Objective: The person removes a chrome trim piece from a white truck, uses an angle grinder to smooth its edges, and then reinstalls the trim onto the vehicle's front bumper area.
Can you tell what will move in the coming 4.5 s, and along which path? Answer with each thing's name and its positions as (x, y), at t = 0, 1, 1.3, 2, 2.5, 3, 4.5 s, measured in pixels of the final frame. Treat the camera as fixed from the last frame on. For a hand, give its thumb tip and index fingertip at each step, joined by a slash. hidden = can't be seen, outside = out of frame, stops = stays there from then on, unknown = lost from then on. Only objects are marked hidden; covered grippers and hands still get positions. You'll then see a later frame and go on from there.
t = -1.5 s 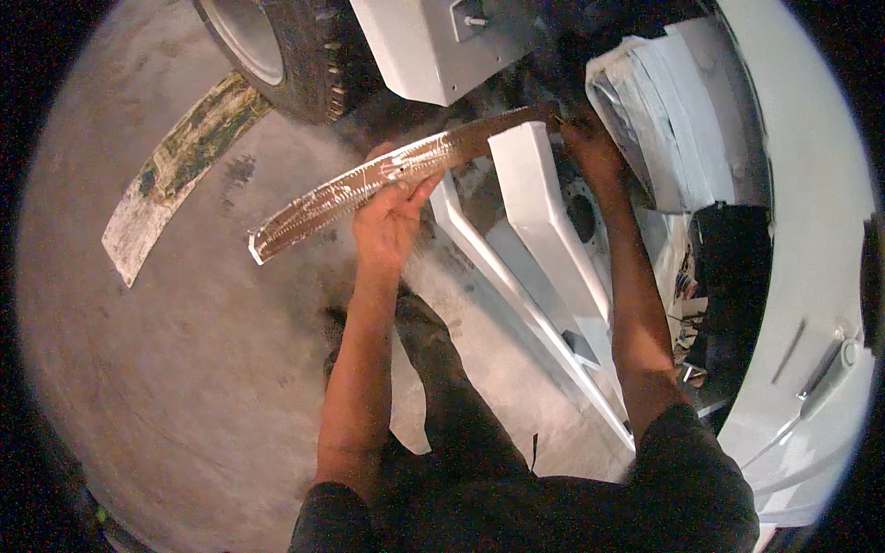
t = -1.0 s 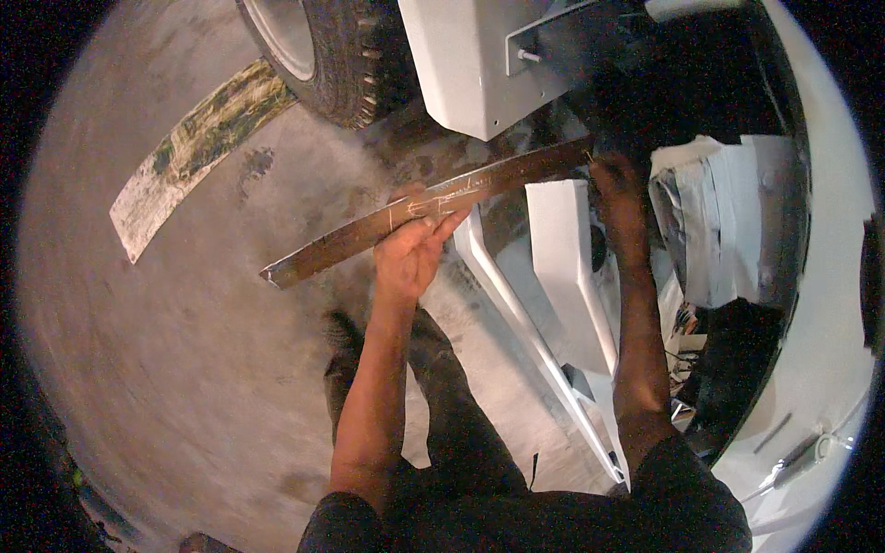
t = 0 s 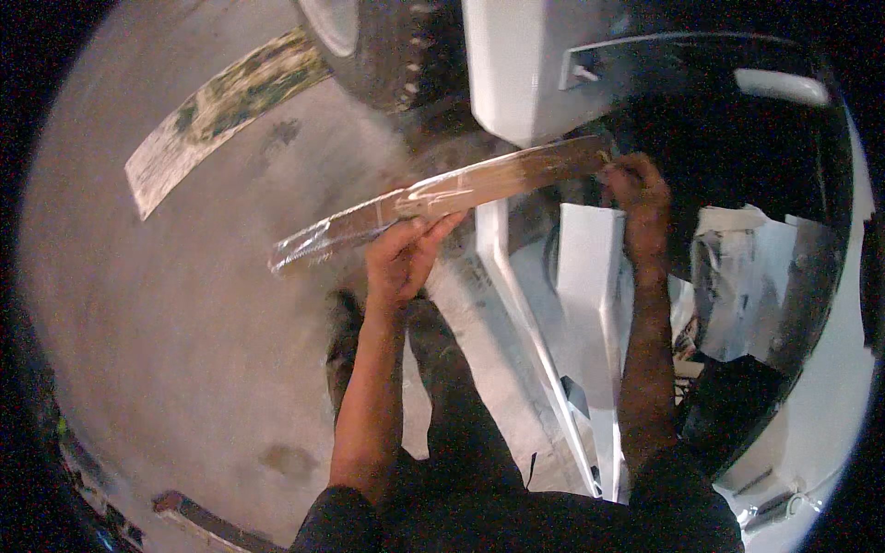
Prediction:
shiny flat metal trim strip: (436, 196) (252, 272) (171, 344) hidden outside outside outside
small metal bolt: (607, 160) (453, 162) (338, 143) hidden hidden hidden outside
left hand: (418, 228)/(424, 187) (231, 326)/(216, 268) (171, 408)/(143, 337) outside/(107, 514) outside unknown
right hand: (611, 168)/(614, 169) (476, 166)/(477, 152) (366, 144)/(373, 110) unknown

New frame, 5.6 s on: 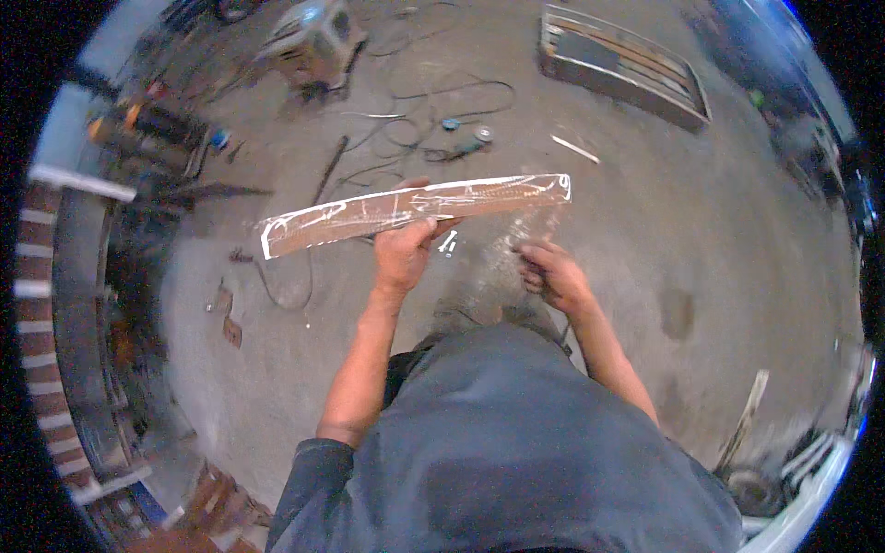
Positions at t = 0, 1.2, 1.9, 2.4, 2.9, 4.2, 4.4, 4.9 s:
shiny flat metal trim strip: (415, 206) (525, 227) (507, 240) (500, 250) stops
small metal bolt: (517, 250) (561, 264) hidden hidden hidden hidden hidden hidden
left hand: (432, 222)/(425, 181) (507, 271)/(495, 262) (496, 274)/(485, 268) (469, 309)/(464, 311) (379, 391)/(380, 388) (176, 314)/(184, 308) (169, 294)/(174, 285) (200, 283)/(205, 280)
right hand: (527, 251)/(517, 249) (564, 258)/(557, 258) (587, 290)/(585, 290) (547, 294)/(548, 294) (468, 293)/(466, 290) (182, 302)/(185, 297) (169, 290)/(173, 286) (193, 288)/(201, 282)

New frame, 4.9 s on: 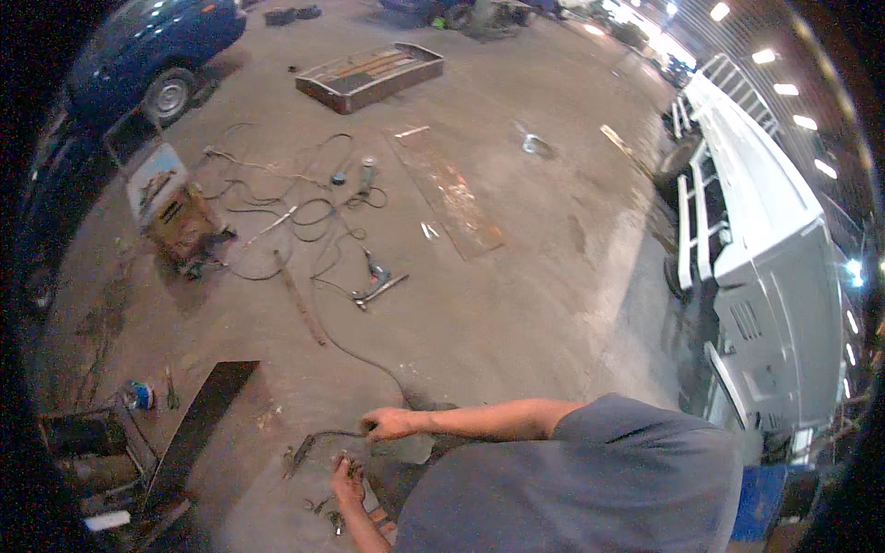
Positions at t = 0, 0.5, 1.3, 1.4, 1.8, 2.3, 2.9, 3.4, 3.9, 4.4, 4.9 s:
blue corded electric drill: (376, 271) (376, 271) (376, 271) (376, 271) (376, 271) (376, 271) (376, 271) (376, 271) (376, 271) (371, 272) (421, 210)
left hand: (347, 460)/(344, 454) (354, 453)/(353, 452) (346, 481)/(345, 479) (331, 473)/(330, 471) (332, 425)/(329, 423) (364, 370)/(363, 370) (356, 212)/(353, 216) (369, 292)/(366, 299) (363, 269)/(355, 275) (373, 269)/(359, 274) (412, 204)/(415, 216)
right hand: (370, 440)/(363, 429) (519, 463)/(524, 466) (494, 456)/(496, 455) (495, 454)/(496, 455) (512, 436)/(512, 434) (533, 364)/(531, 365) (522, 279)/(520, 286) (493, 200)/(490, 205) (460, 238)/(461, 230) (467, 240)/(467, 231) (440, 235)/(446, 225)

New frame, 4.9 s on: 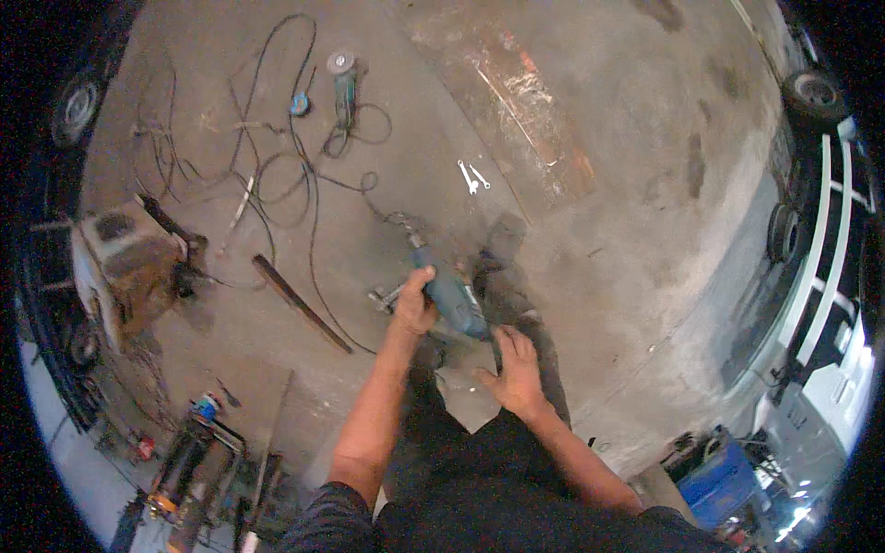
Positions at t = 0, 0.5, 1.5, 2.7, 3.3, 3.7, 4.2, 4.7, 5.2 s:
blue corded electric drill: (448, 293) (550, 235) (570, 156) (561, 173) (561, 172) (564, 168) stops
left hand: (429, 271)/(440, 263) (541, 191)/(552, 203) (581, 145)/(574, 160) (563, 169)/(557, 174) (566, 168)/(554, 172) (563, 171)/(551, 167) (565, 165)/(561, 167) stops
right hand: (485, 367)/(501, 331) (538, 307)/(552, 273) (549, 175)/(562, 185) (543, 188)/(549, 196) (542, 188)/(548, 195) (555, 186)/(558, 191) stops

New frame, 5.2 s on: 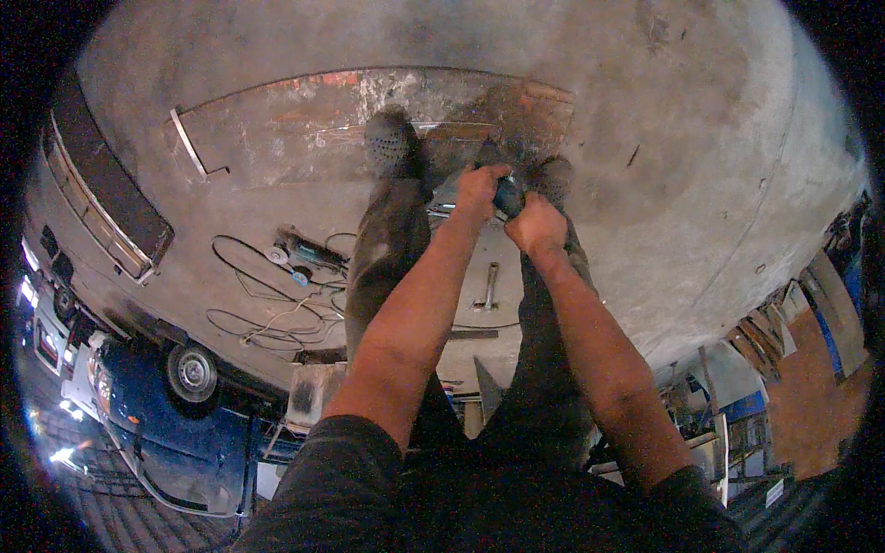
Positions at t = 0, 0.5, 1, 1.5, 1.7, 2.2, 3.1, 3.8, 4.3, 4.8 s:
blue corded electric drill: (503, 188) (504, 189) (503, 192) (460, 215) (499, 186) (495, 195) (509, 192) stops
left hand: (506, 168)/(507, 166) (505, 168)/(499, 163) (502, 172)/(495, 167) (468, 198)/(478, 192) (490, 170)/(495, 170) (485, 174)/(492, 174) (502, 169)/(502, 166) (506, 171)/(501, 165) (500, 171)/(495, 166) (508, 166)/(508, 164)
right hand: (517, 224)/(529, 207) (520, 222)/(530, 203) (519, 222)/(531, 200) (496, 234)/(506, 218) (516, 217)/(526, 197) (519, 208)/(525, 194) (526, 221)/(536, 196) (525, 219)/(535, 195) (526, 218)/(534, 196) (519, 221)/(531, 201)

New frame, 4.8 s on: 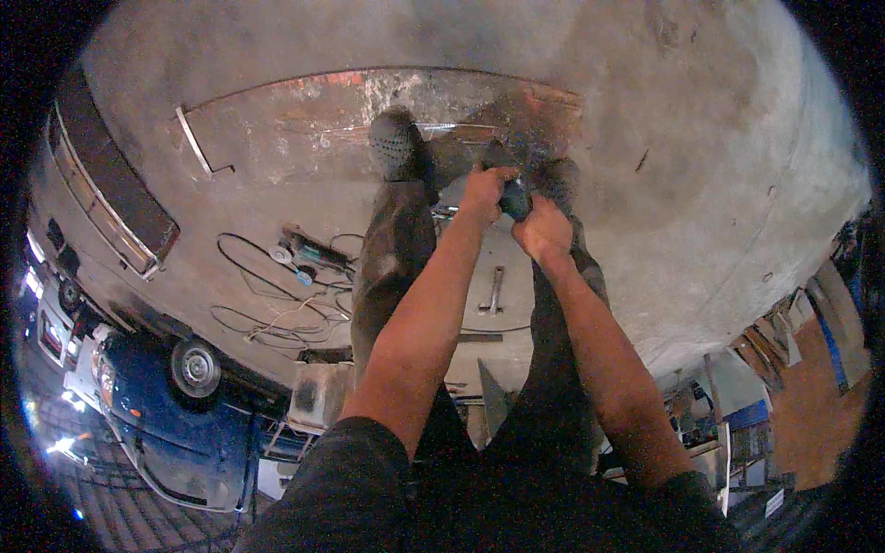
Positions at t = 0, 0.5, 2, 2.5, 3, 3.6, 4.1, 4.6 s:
blue corded electric drill: (512, 192) (509, 184) (467, 188) (470, 187) stops
left hand: (513, 164)/(513, 163) (515, 168)/(505, 154) (475, 171)/(460, 157) (478, 172)/(461, 155) (476, 172)/(461, 157) (477, 171)/(461, 158) (471, 166)/(465, 158) (469, 163)/(462, 154)
right hand: (524, 220)/(537, 201) (518, 222)/(530, 203) (478, 225)/(491, 205) (477, 227)/(493, 209) (476, 224)/(490, 208) (478, 226)/(489, 209) (478, 224)/(489, 208) (483, 214)/(495, 195)

